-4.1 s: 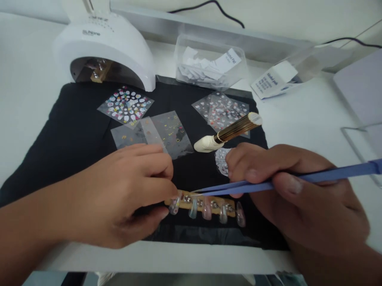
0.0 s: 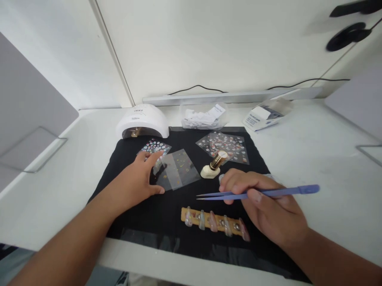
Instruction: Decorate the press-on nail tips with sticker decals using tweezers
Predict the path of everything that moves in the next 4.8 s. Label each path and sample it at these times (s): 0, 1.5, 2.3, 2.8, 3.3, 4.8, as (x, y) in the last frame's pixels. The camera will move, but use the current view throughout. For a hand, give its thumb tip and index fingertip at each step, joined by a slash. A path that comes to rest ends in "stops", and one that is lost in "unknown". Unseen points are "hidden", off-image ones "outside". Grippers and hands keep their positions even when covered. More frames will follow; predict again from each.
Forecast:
blue-purple tweezers: (258, 194) (265, 211) (298, 241) (302, 242) (303, 243) (294, 241)
clear sticker sheet with gold decals: (162, 172) (177, 171) (211, 199) (215, 202) (203, 203) (204, 207)
left hand: (161, 186)/(162, 152) (167, 182)/(177, 155) (183, 213)/(160, 172) (184, 212)/(180, 165) (186, 214)/(198, 193) (192, 219)/(202, 217)
right hand: (248, 189)/(234, 193) (267, 209)/(244, 211) (304, 243)/(266, 239) (301, 243)/(264, 239) (304, 251)/(261, 241) (294, 249)/(254, 237)

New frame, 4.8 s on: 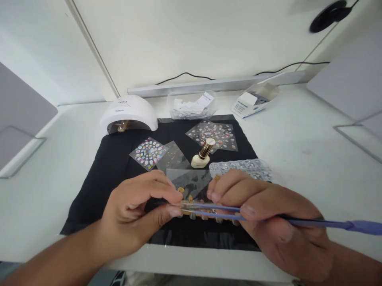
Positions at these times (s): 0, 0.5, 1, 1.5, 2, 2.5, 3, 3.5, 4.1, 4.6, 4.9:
blue-purple tweezers: (284, 220) (284, 220) (284, 221) (283, 221) (283, 223) (285, 225) (285, 224) (286, 225) (285, 225) (273, 210) (276, 207)
clear sticker sheet with gold decals: (190, 194) (190, 194) (190, 195) (190, 195) (191, 195) (192, 195) (192, 196) (192, 196) (192, 199) (192, 203) (189, 191)
left hand: (180, 208)/(189, 205) (180, 209)/(189, 207) (179, 209)/(188, 209) (179, 209)/(188, 210) (178, 208)/(186, 209) (178, 209)/(187, 212) (180, 209)/(189, 212) (182, 210)/(189, 209) (183, 212)/(190, 204) (183, 214)/(193, 195) (169, 199)/(172, 182)
right hand: (283, 228)/(242, 221) (285, 230)/(244, 221) (284, 232)/(241, 220) (291, 238)/(241, 220) (288, 239)/(239, 224) (292, 246)/(242, 224) (289, 247)/(241, 228) (290, 243)/(243, 225) (287, 245)/(241, 227) (271, 219)/(240, 211) (278, 213)/(247, 209)

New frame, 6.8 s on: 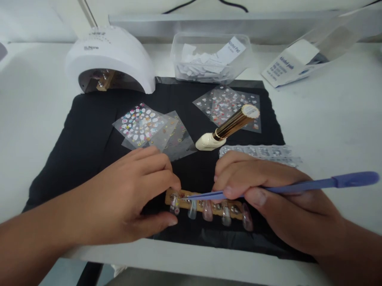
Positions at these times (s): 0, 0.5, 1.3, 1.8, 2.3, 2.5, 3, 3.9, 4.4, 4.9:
blue-purple tweezers: (281, 189) (280, 189) (285, 193) (292, 192) (306, 185) (311, 185) (323, 189) hidden hidden (365, 208)
left hand: (173, 210)/(178, 198) (173, 211)/(178, 200) (172, 208)/(181, 196) (166, 224)/(184, 211) (168, 216)/(185, 209) (170, 215)/(187, 206) (161, 205)/(187, 213) (156, 146)/(147, 108) (162, 149)/(148, 111) (159, 147)/(152, 118)
right hand: (244, 188)/(223, 205) (244, 188)/(227, 205) (241, 189)/(224, 207) (246, 193)/(226, 206) (294, 185)/(258, 183) (295, 186)/(258, 187) (304, 187)/(265, 185) (352, 201)/(306, 200) (347, 199)/(293, 198) (331, 193)/(284, 193)

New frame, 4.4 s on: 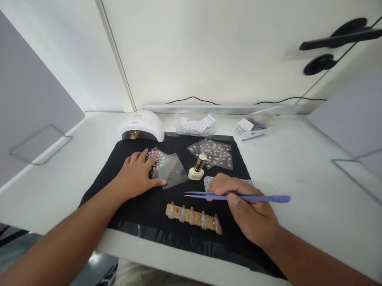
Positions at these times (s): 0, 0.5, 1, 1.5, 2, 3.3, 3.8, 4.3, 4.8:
blue-purple tweezers: (238, 197) (235, 196) (237, 194) (242, 205) (318, 285) (268, 207) (278, 218) (285, 220) (277, 220)
clear sticker sheet with gold decals: (161, 164) (161, 164) (160, 160) (159, 158) (184, 171) (209, 188) (213, 191) (213, 185) (214, 190)
left hand: (164, 179)/(157, 152) (162, 177)/(159, 157) (158, 171)/(158, 153) (160, 163)/(158, 157) (179, 180)/(182, 165) (187, 217)/(193, 171) (194, 213)/(201, 189) (195, 213)/(201, 181) (194, 211)/(202, 186)
right hand: (230, 193)/(215, 195) (226, 191)/(213, 193) (231, 193)/(216, 192) (241, 202)/(223, 205) outside (281, 203)/(256, 207) (283, 221)/(255, 217) stops

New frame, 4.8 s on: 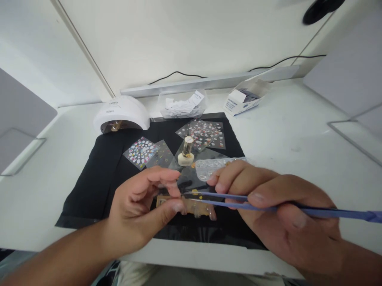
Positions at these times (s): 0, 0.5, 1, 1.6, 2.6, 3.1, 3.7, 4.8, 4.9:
blue-purple tweezers: (284, 209) (272, 206) (252, 204) (278, 205) (284, 218) (279, 220) (278, 215) (282, 218) (282, 219)
clear sticker sheet with gold decals: (197, 179) (181, 170) (174, 163) (191, 171) (189, 171) (188, 173) stops
left hand: (181, 202)/(184, 174) (169, 183)/(164, 169) (168, 179)/(161, 164) (177, 196)/(177, 176) (181, 200)/(188, 176) (185, 204)/(189, 174) (186, 213)/(188, 176) (182, 200)/(188, 179) (179, 197)/(188, 179)
right hand: (289, 211)/(251, 207) (291, 203)/(251, 204) (281, 207)/(240, 204) (285, 209)/(242, 204) (290, 229)/(241, 214) (287, 231)/(240, 216) (288, 225)/(244, 214) (289, 232)/(241, 218) (291, 234)/(243, 219)

